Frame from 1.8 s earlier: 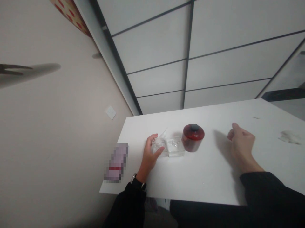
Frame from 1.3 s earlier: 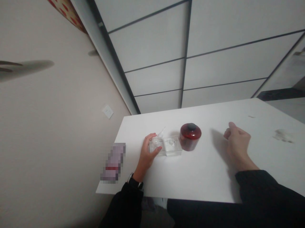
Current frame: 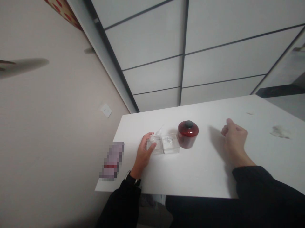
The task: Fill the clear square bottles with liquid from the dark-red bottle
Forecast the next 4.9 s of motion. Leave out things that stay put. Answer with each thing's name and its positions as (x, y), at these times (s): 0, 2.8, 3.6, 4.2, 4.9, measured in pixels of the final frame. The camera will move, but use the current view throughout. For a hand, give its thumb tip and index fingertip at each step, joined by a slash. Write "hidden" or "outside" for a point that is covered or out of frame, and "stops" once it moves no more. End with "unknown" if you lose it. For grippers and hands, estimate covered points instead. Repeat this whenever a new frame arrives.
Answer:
white pump cap with tube: (158, 132) (158, 132) (149, 120) (166, 131) (168, 138)
left hand: (155, 142)/(154, 138) (140, 130)/(142, 125) (153, 122)/(154, 119) (171, 134)/(170, 131) (153, 149)/(149, 126)
right hand: (226, 119)/(226, 132) (269, 111)/(258, 111) (240, 115)/(234, 117) (240, 116)/(233, 117) (237, 116)/(231, 118)

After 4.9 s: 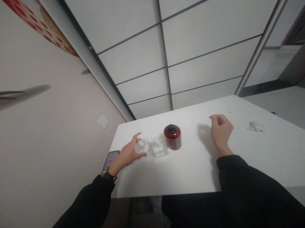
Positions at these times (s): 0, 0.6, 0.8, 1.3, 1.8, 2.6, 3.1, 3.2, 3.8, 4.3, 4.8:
clear square bottle: (159, 148) (159, 148) (159, 147) (158, 160) (158, 160) (158, 161) stops
white pump cap with tube: (159, 143) (159, 143) (158, 143) (157, 157) (157, 158) stops
left hand: (146, 154)/(141, 133) (162, 150)/(154, 147) (163, 146)/(154, 143) (161, 160)/(152, 152) (160, 161)/(152, 152) (162, 162)/(154, 151) (162, 162)/(155, 153) (162, 162)/(155, 151) (162, 162)/(156, 152) (159, 160)/(154, 154) (156, 161)/(155, 155)

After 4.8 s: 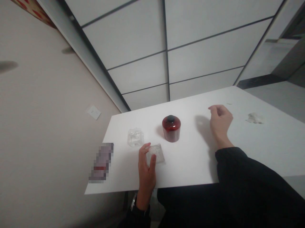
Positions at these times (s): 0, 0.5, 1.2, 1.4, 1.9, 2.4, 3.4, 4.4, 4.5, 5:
clear square bottle: (156, 155) (156, 156) (159, 156) (160, 159) (157, 159) (156, 155) (157, 155) (154, 153) (154, 149) (148, 139)
white pump cap with tube: (154, 152) (155, 152) (156, 152) (151, 154) (153, 152) (154, 150) (156, 149) (155, 148) (154, 144) (149, 134)
left hand: (152, 154)/(152, 148) (155, 154)/(152, 151) (156, 157)/(153, 149) (156, 157)/(155, 150) (157, 158)/(155, 151) (157, 157)/(153, 148) (160, 159)/(154, 150) (137, 130)/(133, 125) (137, 131)/(136, 129) (134, 132)/(133, 129)
right hand: (213, 108)/(209, 110) (213, 108)/(209, 110) (162, 149)/(149, 149) (159, 153)/(143, 159) (157, 151)/(155, 158) (156, 157)/(157, 153) (153, 151)/(159, 148) (152, 154)/(152, 144) (152, 150)/(151, 141) (145, 139)/(147, 131)

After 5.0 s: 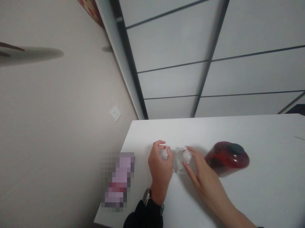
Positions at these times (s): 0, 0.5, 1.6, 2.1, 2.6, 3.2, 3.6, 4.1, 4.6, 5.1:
clear square bottle: (164, 158) (167, 158) (170, 157) (173, 166) stops
clear square bottle: (183, 161) (183, 162) (194, 167) stops
white pump cap with tube: (187, 155) (187, 156) (194, 155) stops
white pump cap with tube: (164, 153) (167, 152) (171, 153) (174, 157) stops
dark-red bottle with black cap: (227, 158) (227, 158) (218, 156) (225, 167) stops
left hand: (166, 148)/(165, 144) (168, 148)/(166, 141) (176, 165)/(157, 145) (179, 166)/(155, 144) unknown
right hand: (184, 163)/(184, 150) (182, 166)/(183, 150) (222, 173)/(219, 150) (248, 163)/(246, 153) (244, 154)/(250, 150) (248, 157)/(254, 155) (248, 157)/(252, 154) (248, 156)/(252, 153) (248, 159)/(252, 156) (266, 165)/(263, 167)

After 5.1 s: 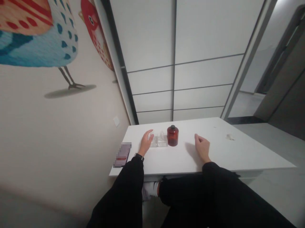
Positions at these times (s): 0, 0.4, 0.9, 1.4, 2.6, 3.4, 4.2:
white pump cap with tube: (152, 136) (152, 134) (152, 134) (152, 135) (154, 129) (156, 126) (164, 130)
left hand: (155, 134)/(153, 130) (155, 135)/(154, 135) (159, 142)/(154, 136) stops
right hand: (190, 133)/(192, 136) (174, 133)/(175, 138) (150, 136)/(152, 133) (155, 139)/(151, 136) (155, 132)/(152, 131) (156, 128)/(155, 126) (165, 132)/(162, 130)

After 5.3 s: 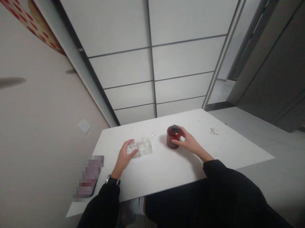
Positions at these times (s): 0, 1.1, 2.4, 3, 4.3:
clear square bottle: (133, 149) (143, 154) hidden hidden (146, 157)
clear square bottle: (145, 148) (157, 156) (160, 159) stops
white pump cap with tube: (144, 141) (156, 151) (159, 151) (161, 153) (150, 140)
left hand: (137, 148)/(134, 141) (149, 159)/(143, 148) (152, 157)/(163, 144) (158, 156)/(167, 146) (155, 139)/(153, 131)
right hand: (172, 141)/(174, 126) (154, 154)/(157, 149) (155, 165)/(156, 143) stops

